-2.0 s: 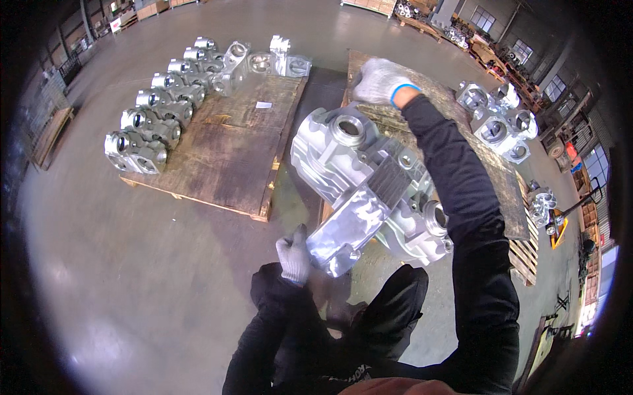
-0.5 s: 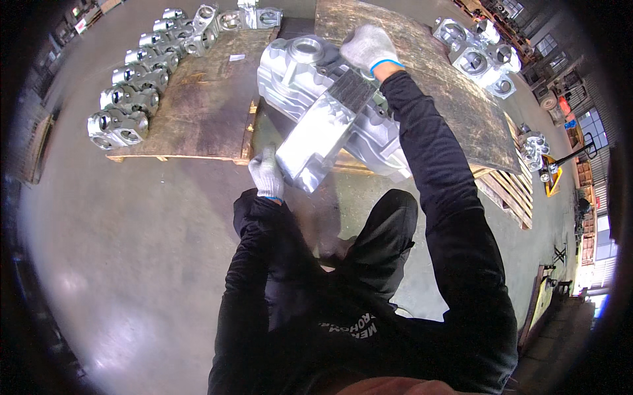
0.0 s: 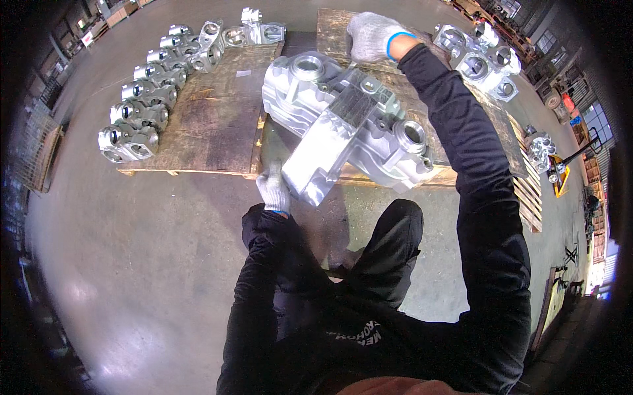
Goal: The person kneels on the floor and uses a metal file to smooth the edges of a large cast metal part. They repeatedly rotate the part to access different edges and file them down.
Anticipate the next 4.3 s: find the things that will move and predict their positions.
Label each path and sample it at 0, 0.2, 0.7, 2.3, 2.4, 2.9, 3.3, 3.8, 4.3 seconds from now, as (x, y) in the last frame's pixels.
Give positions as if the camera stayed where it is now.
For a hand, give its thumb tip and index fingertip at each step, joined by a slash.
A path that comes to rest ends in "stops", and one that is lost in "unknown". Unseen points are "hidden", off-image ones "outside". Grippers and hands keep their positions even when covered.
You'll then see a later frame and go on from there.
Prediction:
flat metal file with green handle: hidden hidden hidden (404, 92) (404, 92) (406, 103) (405, 106) (404, 109) (420, 113)
left hand: (273, 157)/(281, 173) (275, 159)/(280, 172) (273, 158)/(282, 170) (272, 158)/(275, 163) (271, 157)/(275, 163) (265, 155)/(272, 165) (270, 156)/(276, 164) (271, 157)/(278, 164) (267, 161)/(269, 164)
right hand: (353, 53)/(354, 47) (351, 59)/(349, 48) (365, 61)/(369, 56) (407, 98)/(408, 95) (409, 102)/(409, 99) (417, 103)/(417, 98) (413, 98)/(416, 95) (414, 111)/(417, 106) (423, 117)/(425, 116)

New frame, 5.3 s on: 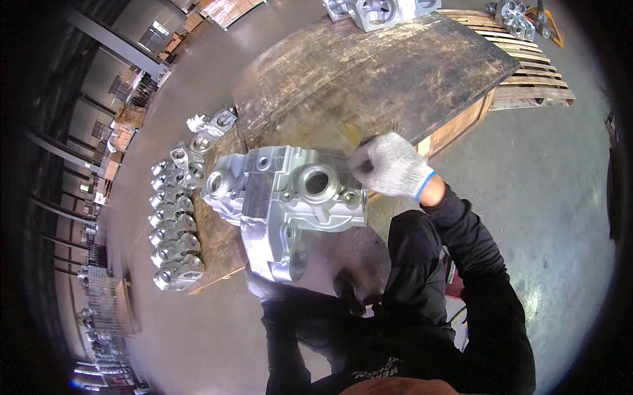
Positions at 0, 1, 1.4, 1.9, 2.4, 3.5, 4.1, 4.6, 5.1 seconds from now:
large silver cast metal housing: (280, 197) (275, 193) (270, 156) (275, 142) (272, 142) (326, 181) (306, 131) (305, 140) (312, 155)
flat metal file with green handle: (348, 160) (420, 160) (435, 151) (395, 118) (385, 77) (460, 119) (380, 53) (373, 52) (388, 70)
left hand: (251, 263)/(253, 255) (232, 255)/(241, 248) (193, 166)/(195, 156) (185, 105)/(191, 113) (203, 185)/(213, 177) (236, 234)/(246, 224) (216, 151)/(226, 165) (256, 171)/(255, 186) (255, 184)/(254, 196)
right hand: (358, 167)/(358, 164) (447, 174)/(444, 160) (433, 193)/(428, 179) (378, 150)/(382, 146) (360, 111)/(371, 113) (432, 143)/(436, 150) (377, 78)/(381, 78) (368, 80)/(368, 76) (386, 106)/(389, 100)

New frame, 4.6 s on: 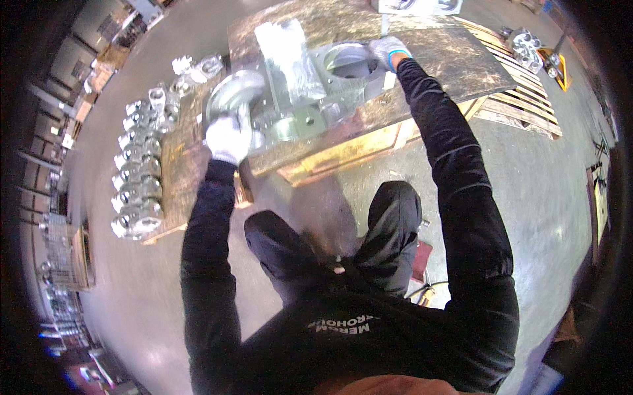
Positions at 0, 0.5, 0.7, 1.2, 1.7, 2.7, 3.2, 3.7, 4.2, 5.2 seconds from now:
large silver cast metal housing: (299, 91) (305, 104) (303, 104) (304, 102) (305, 103) (305, 102) (296, 104) (291, 107) (285, 109) (304, 103)
flat metal file with green handle: (385, 30) (396, 47) (434, 56) (423, 92) (398, 71) (396, 61) (386, 53) (368, 61) (382, 66) (412, 79)
left hand: (246, 110)/(239, 126) (243, 121)/(237, 136) (241, 119)/(237, 135) (238, 121)/(239, 124) (234, 125)/(238, 135) (244, 125)/(243, 131) (249, 122)/(247, 139) (251, 121)/(249, 136) (255, 120)/(254, 132) (242, 97)/(238, 112)
right hand: (372, 53)/(373, 50) (386, 78)/(389, 75) (413, 77)/(417, 85) (445, 124)/(439, 109) (422, 95)/(415, 81) (403, 68)/(407, 65) (389, 61)/(391, 59) (365, 59)/(371, 54) (357, 59)/(364, 59) (421, 106)/(419, 90)

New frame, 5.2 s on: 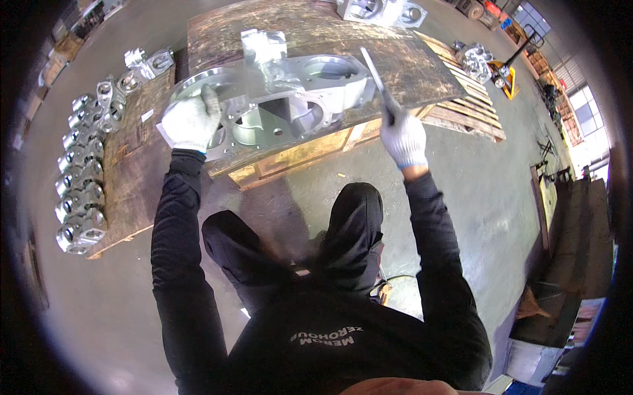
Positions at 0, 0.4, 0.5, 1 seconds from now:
flat metal file with green handle: (379, 83) (364, 74) (364, 76) (357, 91)
left hand: (209, 87)/(199, 105) (210, 89)/(198, 99) (213, 103)/(201, 106) (225, 120)/(207, 111)
right hand: (385, 109)/(384, 93) (373, 99)/(370, 88) (372, 99)/(369, 89) (369, 112)/(363, 96)

